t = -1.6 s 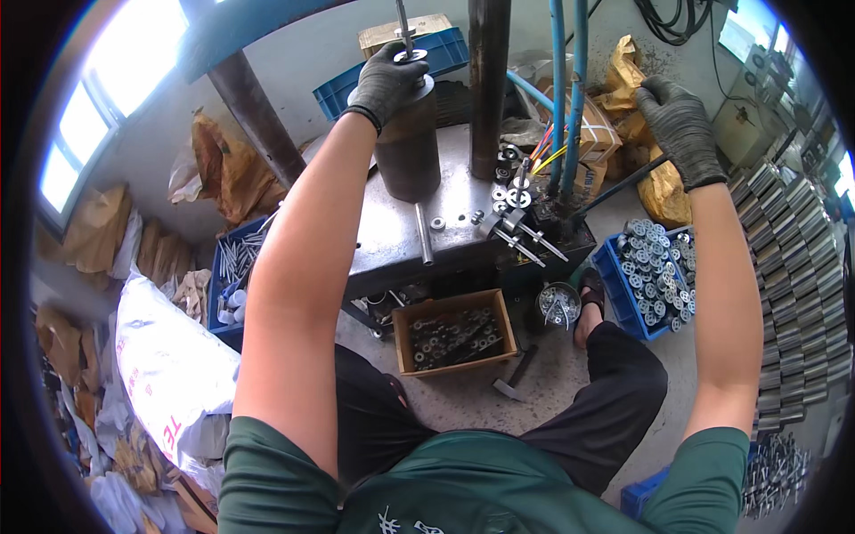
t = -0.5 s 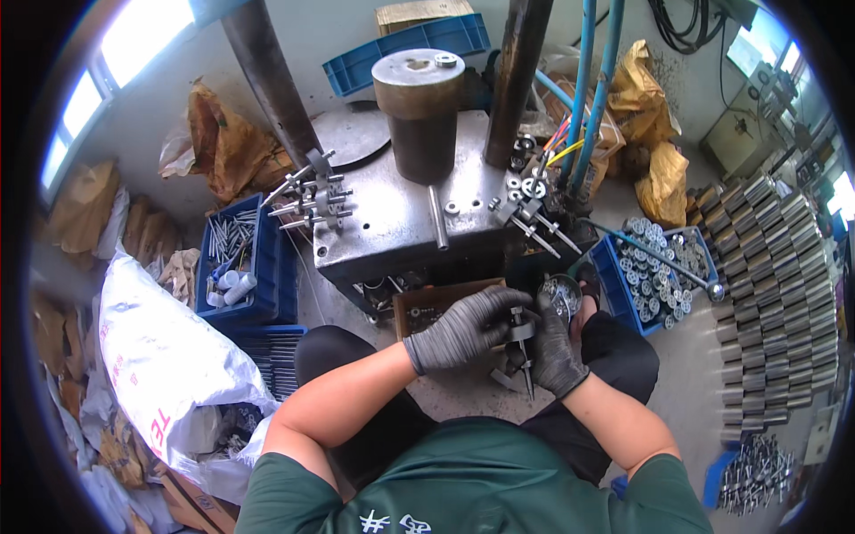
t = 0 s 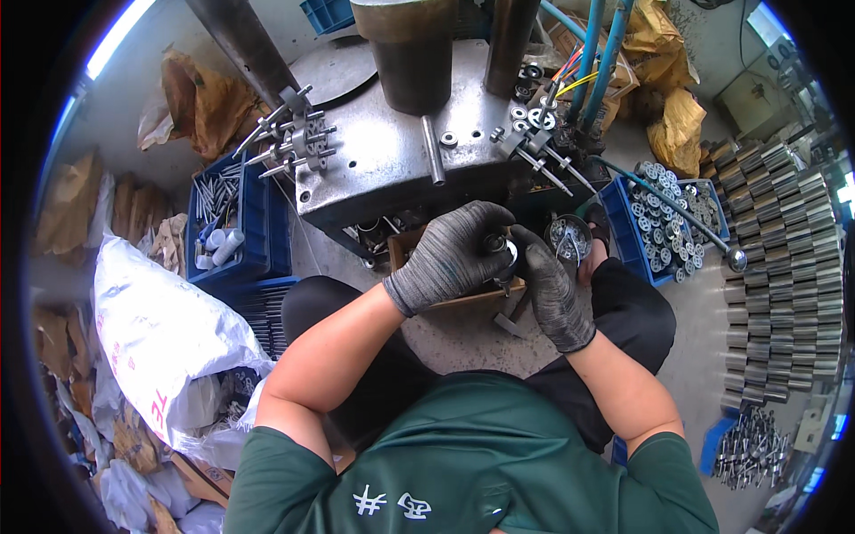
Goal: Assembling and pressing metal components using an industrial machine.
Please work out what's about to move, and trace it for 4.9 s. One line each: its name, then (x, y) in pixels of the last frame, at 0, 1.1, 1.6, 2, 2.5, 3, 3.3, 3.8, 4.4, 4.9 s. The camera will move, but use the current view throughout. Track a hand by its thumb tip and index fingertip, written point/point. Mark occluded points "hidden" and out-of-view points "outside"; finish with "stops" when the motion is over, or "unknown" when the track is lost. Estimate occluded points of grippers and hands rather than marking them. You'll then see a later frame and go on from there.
steel shaft with rotor disc: (500, 254) (487, 273) (482, 261) (492, 257) (491, 256) (490, 254) (485, 249) (482, 274) (491, 252) (504, 239)
left hand: (506, 256)/(506, 220) (491, 272)/(490, 236) (485, 258)/(483, 252) (480, 264)/(484, 258) (486, 258)/(488, 251) (496, 261)/(504, 249) (498, 247)/(492, 246) (487, 269)/(489, 254) (481, 235)/(479, 216) (485, 215)/(487, 200)
right hand: (534, 247)/(510, 228) (514, 273)/(492, 282) (483, 286)/(493, 265) (499, 284)/(512, 249) (495, 274)/(511, 243) (493, 282)/(505, 256) (488, 267)/(496, 251) (500, 290)/(480, 270) (534, 282)/(514, 301) (560, 279)/(543, 291)

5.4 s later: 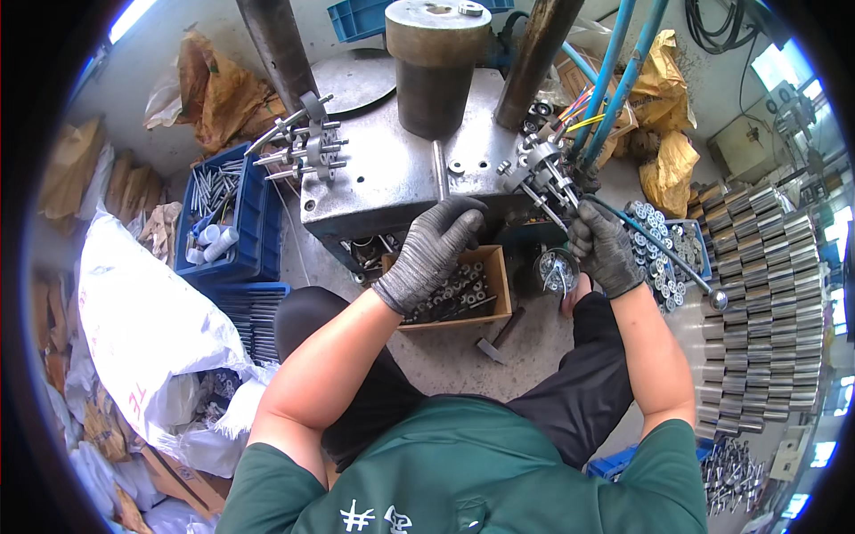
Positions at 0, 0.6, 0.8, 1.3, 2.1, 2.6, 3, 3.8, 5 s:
steel shaft with rotor disc: (298, 116) (298, 116) (298, 116) (312, 118) (390, 142) (412, 144) (413, 145) (399, 164) outside
small steel ring: (456, 168) (456, 168) (456, 168) (456, 168) (466, 141) (485, 7) (476, 9) (462, 13) hidden
left hand: (476, 213)/(482, 210) (361, 149)/(374, 148) (281, 148)/(291, 145) (327, 104)/(322, 95) (405, 133)/(395, 129) (412, 153)/(410, 135) (419, 155)/(410, 147) (409, 174)/(398, 159) outside
right hand: (584, 205)/(573, 213) (600, 210)/(587, 209) (600, 239)/(593, 228) (509, 288)/(503, 274) (465, 146)/(469, 138) (484, 1)/outside (468, 5)/(480, 2) (508, 310)/(507, 302) (514, 347)/(498, 317)

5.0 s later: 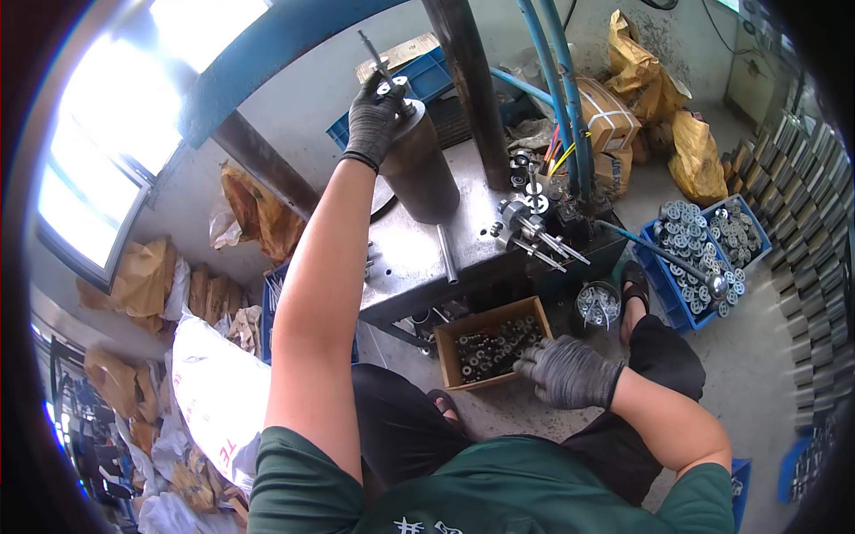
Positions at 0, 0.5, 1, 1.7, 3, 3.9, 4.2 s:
press lever with ball knob: (659, 251) (641, 241) (637, 270) (639, 262) (640, 267) (637, 266) (639, 259)
left hand: (403, 89)/(391, 70) (419, 82)/(405, 68) (419, 82)/(401, 70) (419, 84)/(396, 70) (411, 84)/(403, 60) (410, 87)/(405, 67) (408, 84)/(411, 70)
right hand: (540, 390)/(523, 365) (680, 288)/(675, 267) (666, 353)/(668, 345) (681, 321)/(671, 303) (673, 337)/(671, 329) (678, 333)/(668, 318) (682, 313)/(672, 298)

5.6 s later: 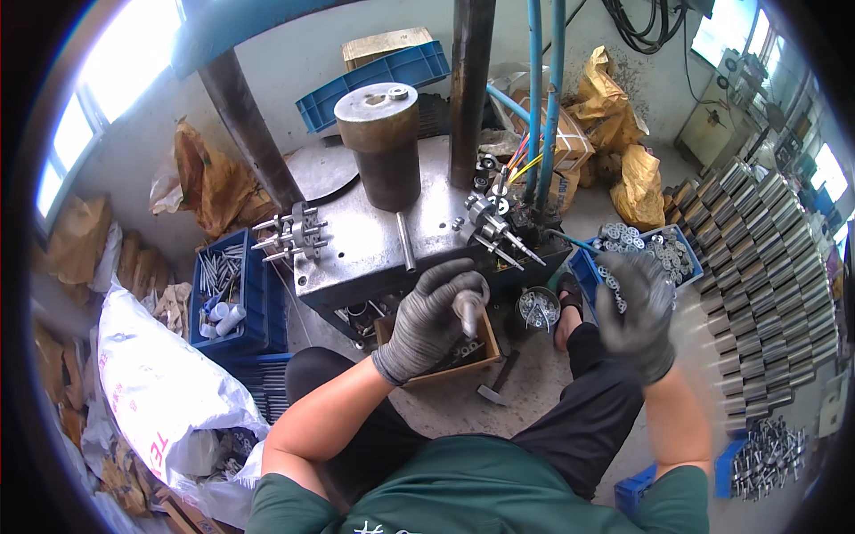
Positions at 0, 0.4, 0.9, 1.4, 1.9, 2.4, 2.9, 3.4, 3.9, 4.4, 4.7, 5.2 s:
steel shaft with rotor disc: (469, 302) (501, 360) (468, 331) (462, 334) (446, 327) (665, 374) (610, 490) outside hidden hidden hidden hidden
left hand: (475, 311)/(475, 278) (481, 347)/(509, 330) (460, 324)/(465, 306) (458, 334)/(460, 312) (442, 303)/(443, 297) (442, 346)/(447, 340) (434, 349)/(440, 343) (425, 353)/(431, 349) (440, 366)/(443, 355) (320, 231)/(321, 231) (280, 228)/(287, 229) (294, 222)/(290, 224)
right hand: (605, 283)/(607, 252) (527, 309)/(496, 325) (492, 314)/(480, 304) (474, 310)/(462, 309) (464, 314)/(450, 330) (702, 352)/(675, 331) (625, 489)/(624, 487) (659, 532)/outside (619, 421)/(620, 415) (579, 324)/(573, 310) (492, 350)/(486, 341) (458, 341)/(463, 333)

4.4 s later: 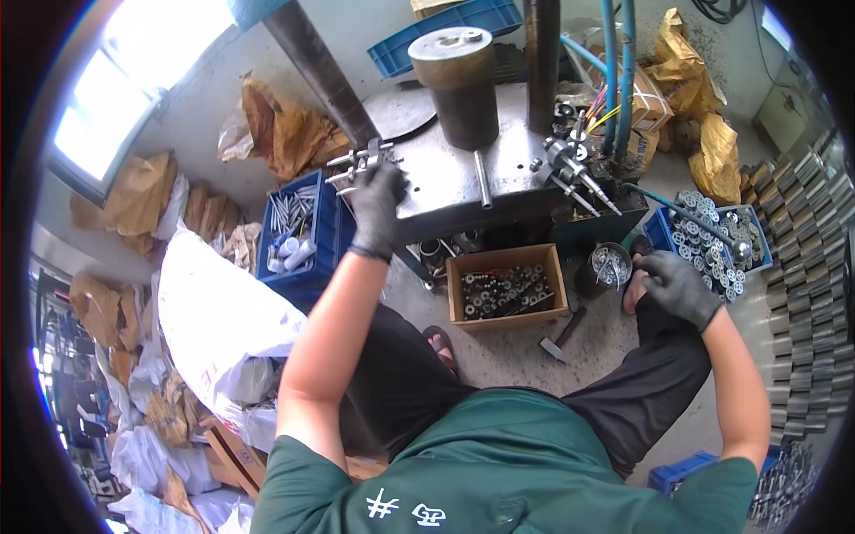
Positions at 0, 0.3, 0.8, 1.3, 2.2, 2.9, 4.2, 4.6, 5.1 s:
steel shaft with rotor disc: hidden (373, 161) (378, 165) (379, 169) (450, 151) (461, 156) (450, 12) (453, 12) (461, 10)
small steel ring: hidden hidden hidden hidden (493, 152) (484, 30) (469, 35) (469, 35) hidden
left hand: (392, 165)/(393, 165) (351, 165)/(358, 166) (365, 159)/(360, 162) (369, 157)/(362, 162) (446, 158)/(445, 144) (459, 161)/(454, 157) (468, 8)/(455, 2) (467, 13)/outside (478, 16)/outside
right hand: (646, 281)/(642, 266) (557, 298)/(552, 289) (524, 289)/(530, 282) (525, 281)/(526, 279) (505, 158)/(497, 146) (501, 35)/(500, 29) (538, 319)/(544, 320) (544, 337)/(555, 333) (560, 339)/(561, 330)

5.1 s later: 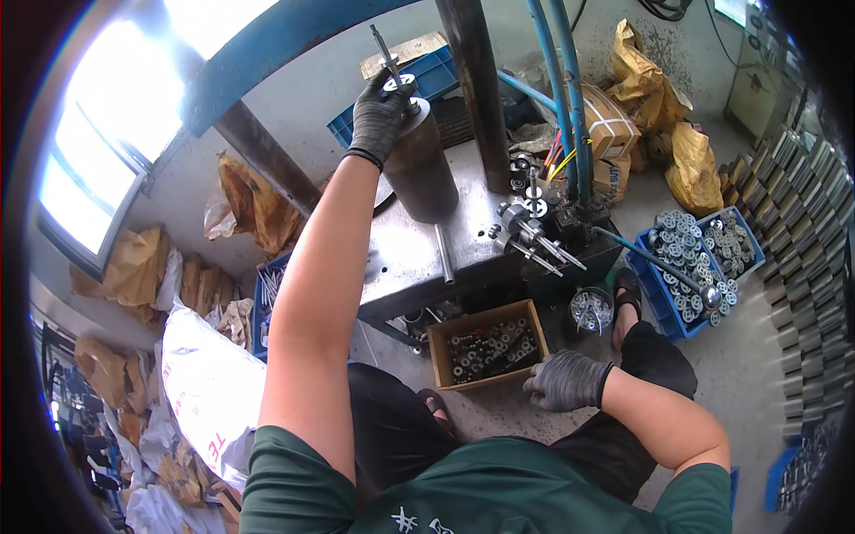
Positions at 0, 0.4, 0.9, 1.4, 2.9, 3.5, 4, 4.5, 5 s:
steel shaft with rotor disc: (398, 83) (400, 81) (401, 81) (407, 78) (404, 80) (398, 82) (402, 85) (399, 93) (501, 357)
press lever with ball knob: (653, 260) (653, 260) (636, 271) (639, 273) (637, 275) (634, 267) (645, 197) (631, 189) (666, 260)
left hand: (414, 88)/(398, 68) (415, 87)/(400, 71) (418, 83)/(407, 79) (424, 82)/(409, 78) (420, 83)/(413, 81) (416, 81)/(409, 79) (423, 84)/(417, 80) (425, 115)/(402, 91) (504, 343)/(512, 324)
right hand: (537, 399)/(539, 390) (596, 350)/(594, 321) (659, 350)/(665, 339) (664, 347)/(668, 344) (661, 352)/(660, 340) (668, 335)/(659, 319) (660, 105)/(656, 90) (633, 92)/(639, 87) (551, 333)/(540, 317)

